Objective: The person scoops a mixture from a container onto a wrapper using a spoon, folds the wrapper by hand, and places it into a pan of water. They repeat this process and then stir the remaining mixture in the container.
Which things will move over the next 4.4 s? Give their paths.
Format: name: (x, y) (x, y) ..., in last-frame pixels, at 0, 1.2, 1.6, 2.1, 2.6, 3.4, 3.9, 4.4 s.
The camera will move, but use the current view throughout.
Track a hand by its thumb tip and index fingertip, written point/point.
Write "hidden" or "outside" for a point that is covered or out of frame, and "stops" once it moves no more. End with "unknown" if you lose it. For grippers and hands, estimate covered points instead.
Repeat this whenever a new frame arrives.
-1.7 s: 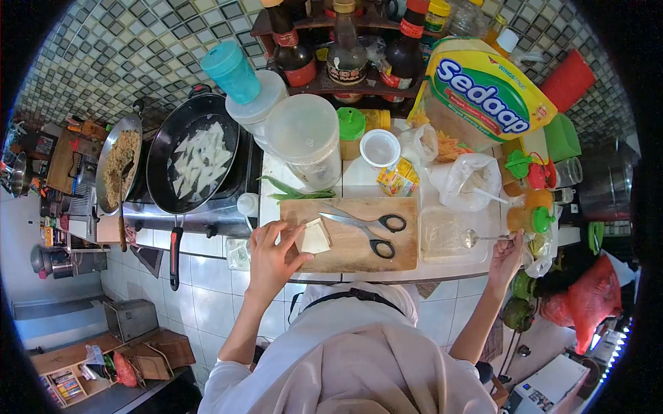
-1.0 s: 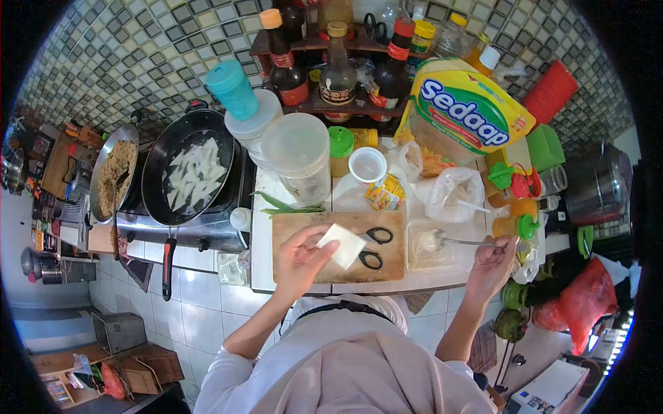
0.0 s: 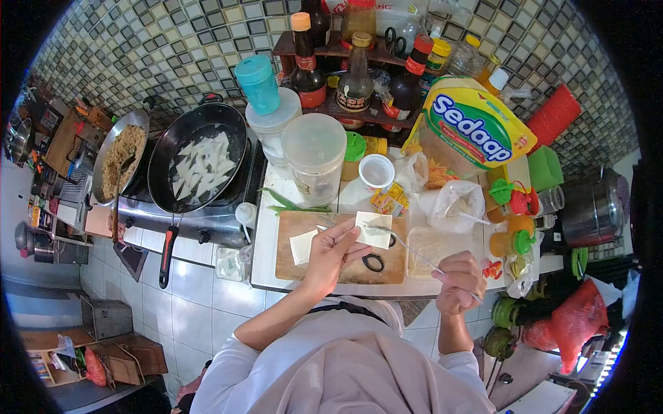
long metal spoon: (423, 258) (435, 231) (441, 229) (463, 244) (448, 252) (447, 244) stops
square dumpling wrapper: (374, 230) (380, 238) (379, 239) (370, 231) (383, 242) (377, 246) (370, 248) (364, 249)
left hand: (355, 230)/(363, 220) (362, 239)/(370, 228) (360, 243)/(370, 231) (353, 235)/(362, 223) (359, 241)/(370, 230) (362, 245)/(368, 231) (360, 246)/(367, 241) (354, 244)/(365, 245)
right hand: (464, 302)/(443, 275) (488, 234)/(470, 238) (494, 231)/(476, 235) (506, 260)/(491, 258) (469, 260)/(490, 259) (396, 249)/(387, 241) (387, 250)/(390, 243) (380, 256)/(381, 245)

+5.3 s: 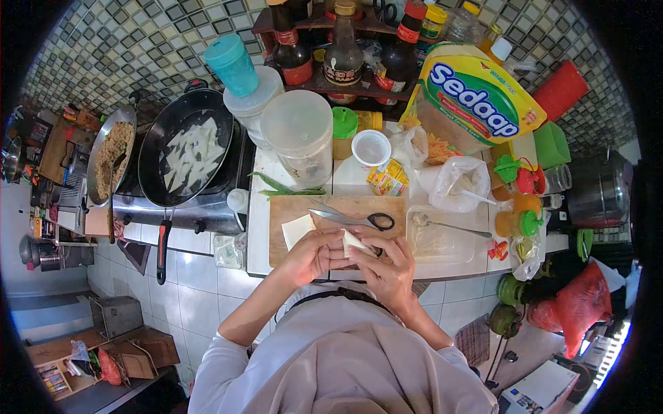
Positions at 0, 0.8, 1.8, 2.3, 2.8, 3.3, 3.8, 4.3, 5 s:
square dumpling wrapper: (354, 244) (346, 248) (349, 248) (384, 238) (385, 242) (380, 244) (373, 245) (369, 247) (366, 256)
left hand: (338, 230)/(355, 232) (346, 242)/(356, 237) (355, 245)/(353, 234) (375, 254)/(373, 230) (366, 255)/(367, 244) (363, 255)/(363, 245) (361, 251)/(362, 243) (355, 250)/(356, 237) (366, 264)/(368, 252)
right hand: (362, 260)/(356, 251) (355, 268)/(352, 254) (358, 264)/(360, 264) (376, 249)/(371, 247) (386, 243)/(382, 236) (381, 250)/(376, 243) (371, 252)/(372, 246) (366, 257)/(368, 247) (364, 265)/(372, 252)

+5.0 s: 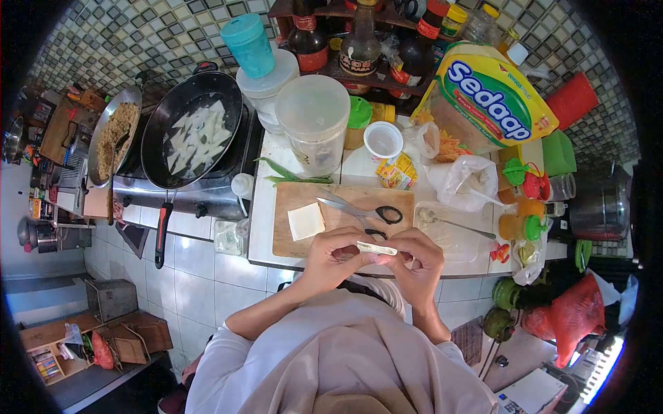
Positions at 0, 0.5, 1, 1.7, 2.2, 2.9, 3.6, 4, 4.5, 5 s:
long metal spoon: (456, 225) (456, 225) (456, 225) (456, 225) (456, 222) (459, 226) (472, 231) (461, 249) (455, 254) (457, 255)
square dumpling wrapper: (376, 248) (375, 247) (180, 129) (175, 126) hidden hidden hidden hidden hidden hidden
square dumpling wrapper: (306, 221) (306, 221) (306, 221) (306, 221) (306, 221) (306, 216) (322, 229) (339, 236) (350, 244) (357, 248)
left hand: (375, 257)/(378, 244) (370, 255)/(374, 241) (180, 133)/(184, 131) (169, 125)/(167, 125) (164, 115)/(167, 117) (318, 232)/(313, 202) (318, 229)/(319, 221) (336, 231)/(340, 222) (347, 241)/(350, 228) (352, 243)/(352, 230)
right hand: (374, 257)/(382, 244) (374, 258)/(383, 243) (438, 231)/(436, 224) (460, 233)/(456, 229) (484, 236)/(482, 230) (484, 235)/(499, 228) (496, 241)/(483, 238) (491, 249)/(477, 252) (486, 247)/(472, 256) (491, 252)/(476, 258)

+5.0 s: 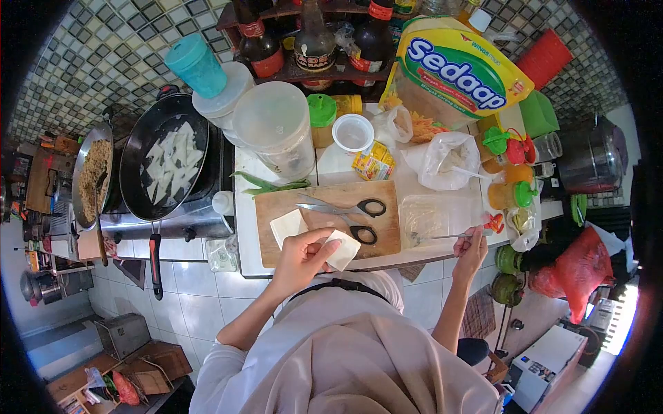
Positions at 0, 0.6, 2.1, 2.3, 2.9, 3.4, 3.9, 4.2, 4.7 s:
long metal spoon: (449, 236) (475, 234) (447, 254) (451, 251) (460, 245) (461, 243) (458, 240) (452, 236) (443, 238)
square dumpling wrapper: (342, 249) (360, 238) (396, 221) (396, 222) (394, 222) (393, 221) stops
left hand: (337, 245)/(336, 231) (348, 242)/(352, 220) (380, 226)/(390, 210) (379, 231)/(390, 213) (377, 235)/(388, 215) (376, 232)/(386, 212) stops
right hand: (483, 227)/(469, 235) (513, 235)/(502, 235) (485, 290)/(473, 270) (498, 291)/(482, 268) (507, 282)/(487, 265) (509, 283)/(492, 266) (512, 272)/(494, 258) (507, 267)/(485, 252) (496, 272)/(472, 255)

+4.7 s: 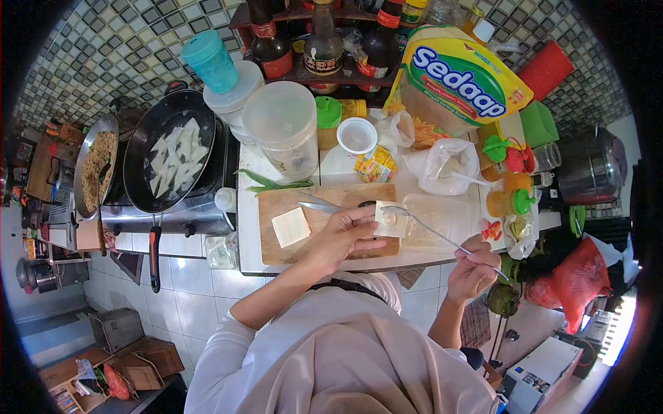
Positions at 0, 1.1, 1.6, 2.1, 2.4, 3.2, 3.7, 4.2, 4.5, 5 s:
long metal spoon: (441, 237) (440, 223) (446, 227) stops
square dumpling wrapper: (391, 218) (377, 205) (369, 203) (376, 206) (377, 210) (373, 214) (373, 221) (371, 222) (370, 221) (367, 227)
left hand: (376, 226)/(384, 210) (363, 213)/(368, 197) (354, 211)/(362, 194) (352, 212)/(366, 193) (355, 220)/(370, 199) (362, 221)/(372, 203) (370, 230)/(373, 212) (363, 223)/(365, 206) (363, 222)/(367, 206) (362, 221)/(366, 218)
right hand: (493, 272)/(470, 256) (493, 250)/(475, 243) (472, 228)/(469, 225) (397, 237)/(394, 230) (385, 235)/(376, 225) (385, 229)/(390, 224) (389, 220)/(393, 220) (385, 220)/(385, 207) (382, 222)/(384, 217) (380, 228)/(381, 222)

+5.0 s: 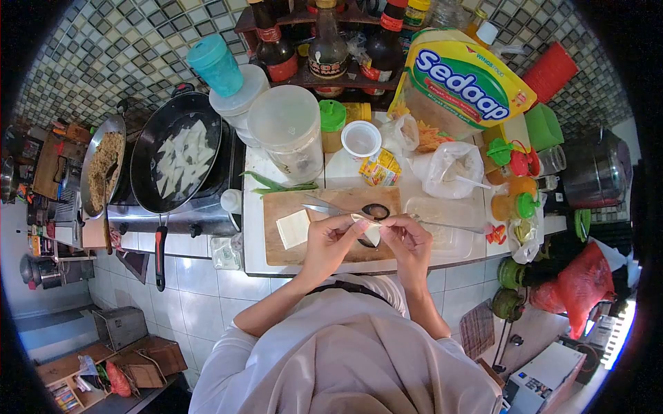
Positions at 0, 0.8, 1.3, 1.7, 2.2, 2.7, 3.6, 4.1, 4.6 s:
square dumpling wrapper: (370, 230) (367, 230) (368, 229) (369, 228) (370, 229) (365, 238) (166, 145) (171, 142) hidden
left hand: (365, 223)/(369, 221) (370, 237)/(373, 232) (373, 240)/(374, 237) (370, 241)/(374, 236) (374, 253)/(380, 244) (367, 244)/(370, 230) (164, 145)/(164, 142) (167, 139)/(166, 138) (201, 176)/(200, 168)
right hand: (383, 231)/(384, 225) (382, 237)/(383, 230) (383, 236)/(385, 230) (383, 230)/(383, 226) (383, 233)/(383, 228) (379, 237)/(380, 232) (451, 211)/(450, 208) (465, 216)/(464, 211) (483, 236)/(494, 225)

